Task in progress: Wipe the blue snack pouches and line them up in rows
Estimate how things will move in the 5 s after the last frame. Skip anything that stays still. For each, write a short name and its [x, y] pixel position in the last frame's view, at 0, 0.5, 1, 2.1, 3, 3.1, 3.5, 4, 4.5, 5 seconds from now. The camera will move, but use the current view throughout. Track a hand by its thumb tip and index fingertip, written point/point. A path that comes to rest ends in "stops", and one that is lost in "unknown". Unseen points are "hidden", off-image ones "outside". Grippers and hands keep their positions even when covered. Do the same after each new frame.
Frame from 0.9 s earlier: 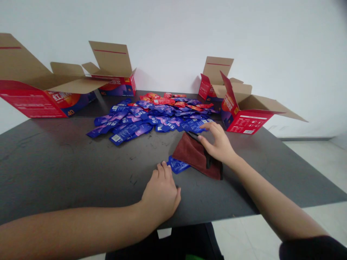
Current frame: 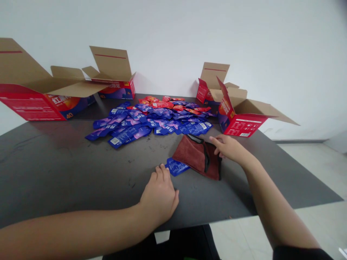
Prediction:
maroon cleaning cloth: [197, 155] [196, 155] [196, 155] [210, 154] [212, 150] [210, 148] [185, 150] [191, 148] [191, 148] [188, 148]
blue snack pouch: [177, 166] [177, 166] [177, 166] [175, 162] [180, 161] [182, 160] [179, 161] [176, 163] [173, 163] [173, 163]
left hand: [175, 190]/[168, 170] [175, 190]/[168, 171] [178, 189]/[172, 170] [210, 177]/[209, 164] [181, 192]/[177, 170] [183, 191]/[179, 168] [186, 195]/[176, 171] [181, 192]/[172, 171] [179, 192]/[169, 171] [180, 190]/[174, 167]
right hand: [210, 139]/[213, 141] [209, 158]/[204, 144] [204, 143]/[207, 146] [224, 153]/[223, 145] [211, 160]/[204, 149] [213, 153]/[205, 146] [177, 162]/[170, 152] [184, 161]/[176, 146] [187, 159]/[178, 146] [186, 160]/[174, 150]

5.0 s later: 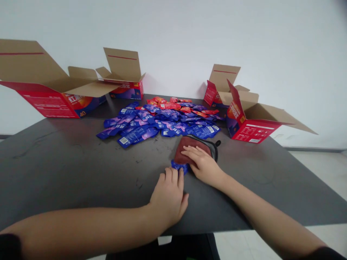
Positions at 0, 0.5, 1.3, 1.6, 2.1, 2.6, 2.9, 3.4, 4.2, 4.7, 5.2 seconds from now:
maroon cleaning cloth: [195, 152] [218, 139] [214, 142] [214, 142] [214, 140] [215, 142] [215, 143] [215, 142] [216, 140] [208, 161] [197, 167]
blue snack pouch: [179, 167] [194, 130] stops
red snack pouch: hidden hidden hidden hidden [148, 110] [149, 106] [195, 176] [216, 189] [191, 166] [186, 169] [173, 176]
left hand: [186, 194]/[180, 171] [197, 145]/[189, 136] [150, 112]/[146, 108] [148, 115]/[145, 108] [149, 111]/[148, 108] [150, 108]/[145, 106] [193, 172]/[187, 175] [223, 221]/[228, 199] [188, 180]/[182, 167] [188, 180]/[182, 173] [182, 205]/[175, 179]
right hand: [193, 164]/[181, 153] [219, 144]/[215, 140] [213, 151]/[209, 142] [213, 151]/[208, 142] [213, 152]/[209, 142] [213, 151]/[209, 142] [214, 152]/[210, 141] [214, 151]/[210, 141] [216, 145]/[212, 142] [204, 146]/[199, 140] [194, 156]/[191, 152]

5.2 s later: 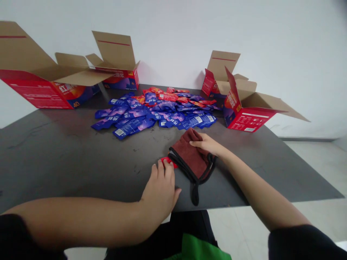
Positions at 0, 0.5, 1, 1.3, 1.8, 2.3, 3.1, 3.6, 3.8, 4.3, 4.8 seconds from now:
maroon cleaning cloth: [192, 155] [184, 144] [183, 149] [184, 148] [189, 143] [183, 147] [197, 136] [183, 150] [198, 137] [203, 134] [203, 131]
red snack pouch: [169, 162] [171, 158] [172, 157] [172, 156] [173, 156] [175, 154] [177, 151] [178, 151] [178, 151] [181, 148] [183, 143]
left hand: [177, 188]/[171, 165] [181, 186]/[172, 163] [181, 186]/[174, 164] [181, 186]/[174, 163] [180, 186]/[172, 163] [181, 186]/[173, 163] [181, 185]/[172, 160] [181, 186]/[172, 163] [181, 186]/[172, 161] [185, 175]/[171, 159] [176, 144]/[175, 139]
right hand: [190, 144]/[187, 140] [185, 156]/[176, 146] [180, 161]/[171, 147] [181, 160]/[172, 146] [182, 157]/[174, 145] [181, 158]/[171, 147] [188, 151]/[181, 138] [185, 163]/[171, 149] [190, 151]/[181, 139] [197, 140]/[190, 133] [203, 139]/[197, 133]

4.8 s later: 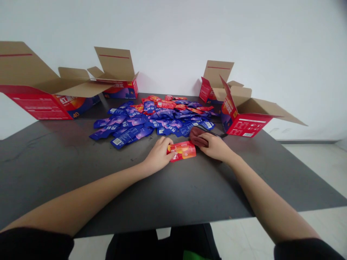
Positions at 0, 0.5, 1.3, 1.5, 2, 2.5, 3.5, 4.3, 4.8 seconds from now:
maroon cleaning cloth: [202, 138] [203, 135] [193, 142] [204, 139] [201, 68] [185, 97] [193, 97] stops
red snack pouch: [182, 151] [181, 155] [181, 157] [183, 153] [159, 146] [148, 144] [174, 121] [175, 117] [175, 117]
blue snack pouch: hidden hidden hidden hidden hidden [159, 126] [159, 126] [149, 117] [150, 141]
left hand: [175, 152]/[174, 148] [177, 172]/[175, 164] [178, 171]/[172, 161] [170, 159]/[172, 159] [156, 147]/[153, 154] [142, 142]/[139, 145] [144, 131]/[139, 120] [139, 115]/[140, 113] unknown
right hand: [202, 147]/[196, 140] [207, 142]/[198, 134] [197, 153]/[184, 143] [207, 135]/[200, 130] [204, 78]/[199, 67] [179, 96]/[179, 93] [172, 126]/[177, 116] [152, 132]/[151, 125] [154, 134]/[154, 132]

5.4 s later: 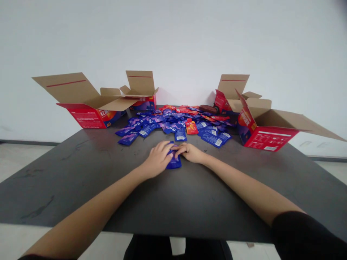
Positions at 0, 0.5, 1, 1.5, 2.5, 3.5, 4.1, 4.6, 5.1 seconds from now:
blue snack pouch: [213, 139] [213, 139] [213, 139] [213, 139] [193, 153] [194, 155] [194, 156] [191, 155] [187, 155]
blue snack pouch: [181, 134] [181, 129] [186, 153] [182, 159] [182, 154] [182, 153] stops
blue snack pouch: [223, 137] [223, 137] [223, 137] [223, 137] [223, 137] [224, 135] [218, 147] [203, 156] [195, 156]
left hand: [170, 154]/[173, 147] [181, 169]/[179, 154] [187, 179]/[182, 158] [187, 177]/[180, 153] [192, 184]/[195, 168] [195, 176]/[200, 163] [197, 178]/[200, 164] [196, 184]/[201, 167] [194, 182]/[195, 161]
right hand: [183, 152]/[176, 158] [176, 138]/[178, 132] [186, 149]/[187, 144] [186, 158]/[186, 157] [198, 147]/[198, 150] [208, 138]/[212, 131] [217, 154]/[223, 143] [202, 156]/[202, 155] [197, 157]/[201, 153]

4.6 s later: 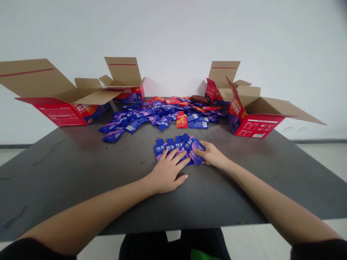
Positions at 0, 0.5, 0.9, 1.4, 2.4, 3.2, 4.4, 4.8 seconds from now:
blue snack pouch: [171, 149] [170, 148] [171, 148] [170, 155] stops
blue snack pouch: [194, 149] [186, 149] [187, 150] [187, 147] [191, 148] stops
blue snack pouch: [113, 135] [113, 135] [113, 135] [128, 141] [155, 152] [157, 154] [151, 156] [151, 156]
blue snack pouch: [110, 127] [110, 127] [110, 127] [110, 127] [110, 127] [110, 127] [114, 126] [137, 148]
left hand: [187, 177]/[192, 160] [185, 175]/[186, 154] [188, 175]/[189, 154] unknown
right hand: [193, 148]/[193, 147] [188, 150]/[192, 145] [188, 152]/[184, 140] [187, 152]/[181, 144] [185, 158]/[179, 145] [176, 160]/[169, 147] [186, 160]/[176, 160] [187, 160]/[179, 161]

